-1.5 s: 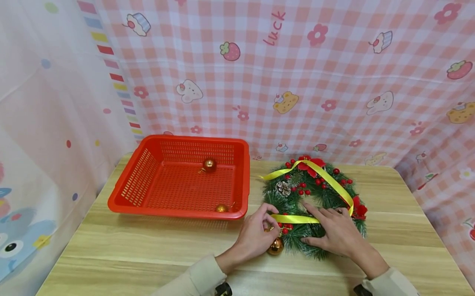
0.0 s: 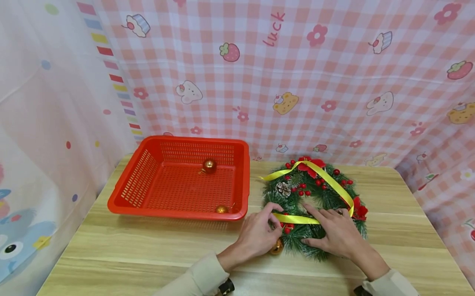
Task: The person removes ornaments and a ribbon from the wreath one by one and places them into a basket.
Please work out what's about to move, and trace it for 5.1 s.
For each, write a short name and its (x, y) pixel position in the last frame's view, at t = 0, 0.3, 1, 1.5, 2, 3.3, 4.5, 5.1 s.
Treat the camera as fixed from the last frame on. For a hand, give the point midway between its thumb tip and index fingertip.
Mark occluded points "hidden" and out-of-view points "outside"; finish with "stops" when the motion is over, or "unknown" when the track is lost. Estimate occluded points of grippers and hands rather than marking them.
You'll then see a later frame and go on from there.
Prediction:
left hand: (279, 217) (280, 218) (279, 219) (280, 227) (274, 222) (277, 217) (274, 221) (274, 220)

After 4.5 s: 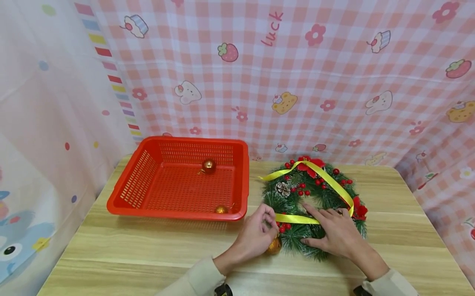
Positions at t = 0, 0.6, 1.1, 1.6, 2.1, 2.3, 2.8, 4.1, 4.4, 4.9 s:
glittery gold ball ornament: hidden hidden hidden (279, 235) (270, 235) (267, 235) (259, 234) (259, 229) (251, 215) (219, 188)
left hand: (273, 221) (273, 221) (276, 218) (287, 230) (283, 235) (276, 232) (265, 233) (268, 221) (263, 208) (231, 181)

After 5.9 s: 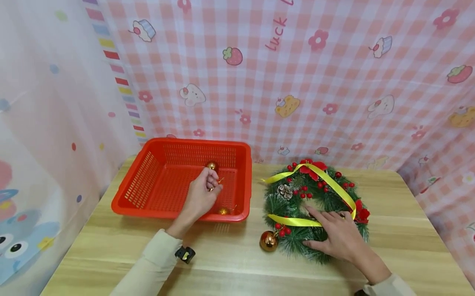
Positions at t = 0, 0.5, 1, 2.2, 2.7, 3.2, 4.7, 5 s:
glittery gold ball ornament: (211, 189) (213, 190) (223, 189) (230, 196) stops
shiny copper-gold ball ornament: (269, 241) (269, 241) (269, 241) hidden (282, 256) (291, 259) (276, 226) (276, 226)
left hand: (220, 181) (223, 181) (230, 182) (277, 225) (279, 226) (280, 228) (275, 217) (275, 215)

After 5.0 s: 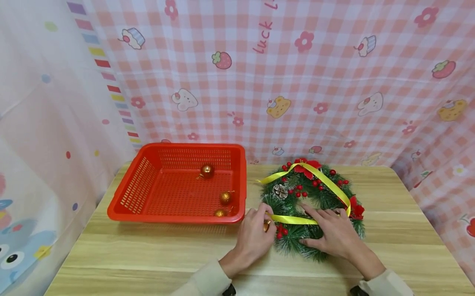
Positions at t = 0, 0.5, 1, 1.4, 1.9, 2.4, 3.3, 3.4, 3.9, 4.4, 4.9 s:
shiny copper-gold ball ornament: (266, 225) (270, 217) (268, 219) (269, 221) (269, 219) (270, 217) (278, 216) (280, 217) (264, 212) (231, 198) (208, 190)
left hand: (270, 215) (275, 206) (274, 210) (274, 211) (275, 206) (275, 207) (288, 211) (288, 213) (275, 203) (246, 188) (221, 179)

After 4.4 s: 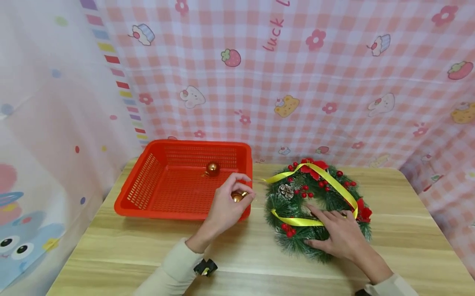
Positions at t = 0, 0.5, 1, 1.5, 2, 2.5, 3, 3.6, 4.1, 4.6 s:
shiny copper-gold ball ornament: (237, 197) (215, 189) (201, 188) (202, 187) (213, 184) (227, 171) stops
matte gold ball ornament: hidden hidden hidden hidden hidden hidden hidden (326, 233) (315, 232) (285, 230)
green Christmas wreath: (318, 210) (318, 210) (318, 210) (318, 210) (318, 210) (316, 207) (312, 204) (311, 207) (308, 206) (301, 209)
yellow satin ribbon: (343, 192) (343, 192) (343, 192) (343, 192) (343, 192) (342, 192) (340, 194) (339, 194) (331, 200) (319, 207)
left hand: (253, 187) (228, 177) (213, 177) (214, 178) (218, 175) (252, 186) stops
right hand: (301, 219) (301, 220) (302, 219) (302, 219) (302, 219) (298, 216) (290, 211) (326, 205) (314, 208) (298, 210)

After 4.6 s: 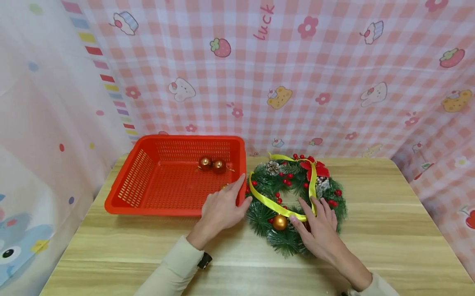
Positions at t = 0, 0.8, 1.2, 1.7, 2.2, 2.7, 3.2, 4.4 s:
matte gold ball ornament: (280, 223) (280, 223) (277, 217) (277, 215) (278, 214) (274, 209) (270, 194) (272, 183)
left hand: (247, 183) (247, 184) (247, 184) (268, 195) (281, 204) (278, 200) (275, 187) (276, 177)
right hand: (292, 204) (289, 213) (289, 209) stops

